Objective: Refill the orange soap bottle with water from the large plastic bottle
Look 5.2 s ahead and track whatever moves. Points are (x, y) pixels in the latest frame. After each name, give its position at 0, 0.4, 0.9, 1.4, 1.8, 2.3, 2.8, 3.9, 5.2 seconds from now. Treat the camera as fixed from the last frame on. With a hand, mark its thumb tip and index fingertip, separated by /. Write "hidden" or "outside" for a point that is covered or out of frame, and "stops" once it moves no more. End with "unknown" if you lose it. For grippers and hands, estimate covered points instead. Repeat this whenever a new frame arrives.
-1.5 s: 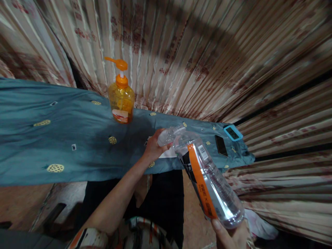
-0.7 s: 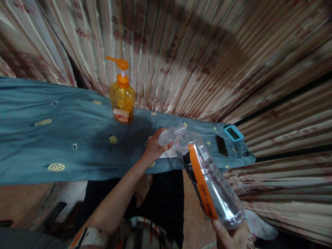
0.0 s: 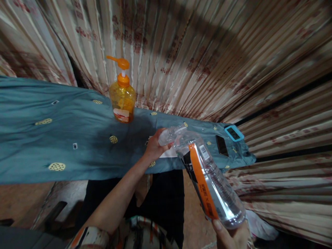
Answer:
large clear plastic bottle with orange label: (210, 180) (210, 180) (209, 180) (209, 180) (209, 180) (208, 179) (208, 179) (193, 166) (163, 165)
left hand: (174, 144)/(168, 132) (174, 144)/(168, 132) (174, 144)/(168, 133) (174, 144)/(168, 132) (173, 148)/(169, 132) (162, 130)/(169, 132) (164, 131)/(169, 132) (171, 147)/(169, 131) (163, 181)/(158, 157)
right hand: (214, 210)/(226, 194) (215, 211)/(227, 195) (213, 210)/(225, 194) (213, 211)/(226, 194) (211, 210)/(223, 196) (211, 212)/(222, 196) (212, 212)/(223, 195) (204, 197)/(194, 182) (178, 197)/(167, 183)

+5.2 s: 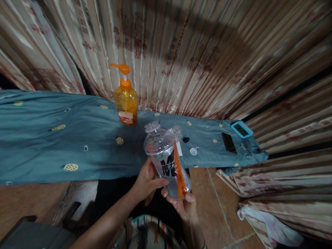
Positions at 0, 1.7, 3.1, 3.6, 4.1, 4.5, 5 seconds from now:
large clear plastic bottle with orange label: (167, 163) (121, 133) stops
small clear bottle with pink label: (175, 135) (171, 142) (169, 142) stops
black bottle cap: (186, 140) (186, 140) (186, 141) (183, 127) (178, 130) stops
left hand: (167, 178)/(162, 156) (130, 146)/(111, 132) (166, 153)/(163, 141) stops
right hand: (184, 194)/(172, 181) (165, 156)/(182, 143) (181, 139)/(183, 137) (181, 133)/(178, 124) (175, 135)/(175, 131) (178, 135)/(173, 129) (173, 133)/(178, 131)

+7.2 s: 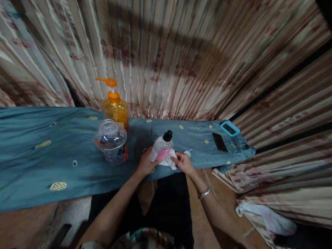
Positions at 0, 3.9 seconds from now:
left hand: (162, 158)/(158, 150) (167, 158)/(157, 136)

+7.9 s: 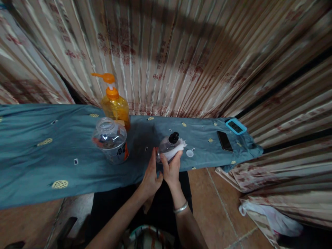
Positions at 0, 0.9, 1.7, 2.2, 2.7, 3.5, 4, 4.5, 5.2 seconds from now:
small clear bottle with pink label: (168, 147) (165, 147) (164, 150) (166, 156) (165, 165) (165, 157) (168, 154) (170, 150) (169, 158)
black bottle cap: (174, 138) (171, 138) (169, 141) (169, 144) (170, 158) (169, 148) (173, 146) (177, 137) (184, 153)
white paper tissue: (175, 149) (176, 151) (176, 158) (175, 162) (153, 183) (157, 144) (178, 160) (177, 147) (166, 167)
left hand: (160, 172)/(154, 149) (169, 159)/(153, 140) (170, 162)/(157, 138) (174, 166)/(164, 145) (170, 174)/(160, 146) (170, 169)/(164, 147) (176, 167)/(165, 145) (174, 164)/(162, 145) (175, 169)/(164, 150)
right hand: (162, 155)/(176, 146) (174, 152)/(167, 148) unknown

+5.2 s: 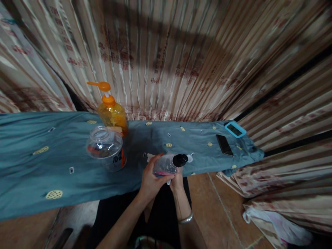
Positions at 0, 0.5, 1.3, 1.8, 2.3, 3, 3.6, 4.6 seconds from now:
small clear bottle with pink label: (166, 165) (160, 161) (164, 147) (182, 136) (185, 127) stops
black bottle cap: (180, 160) (167, 153) (172, 138) (192, 126) (194, 115) stops
white paper tissue: (164, 174) (157, 188) (176, 158) (169, 159) (169, 159) (165, 159) (155, 153) (150, 159)
left hand: (173, 175)/(162, 156) (166, 168)/(154, 153) (168, 153)/(158, 142) (183, 146)/(174, 132) (150, 166)/(149, 155) (147, 168)/(149, 160) (137, 174)/(138, 165) (137, 175)/(139, 168)

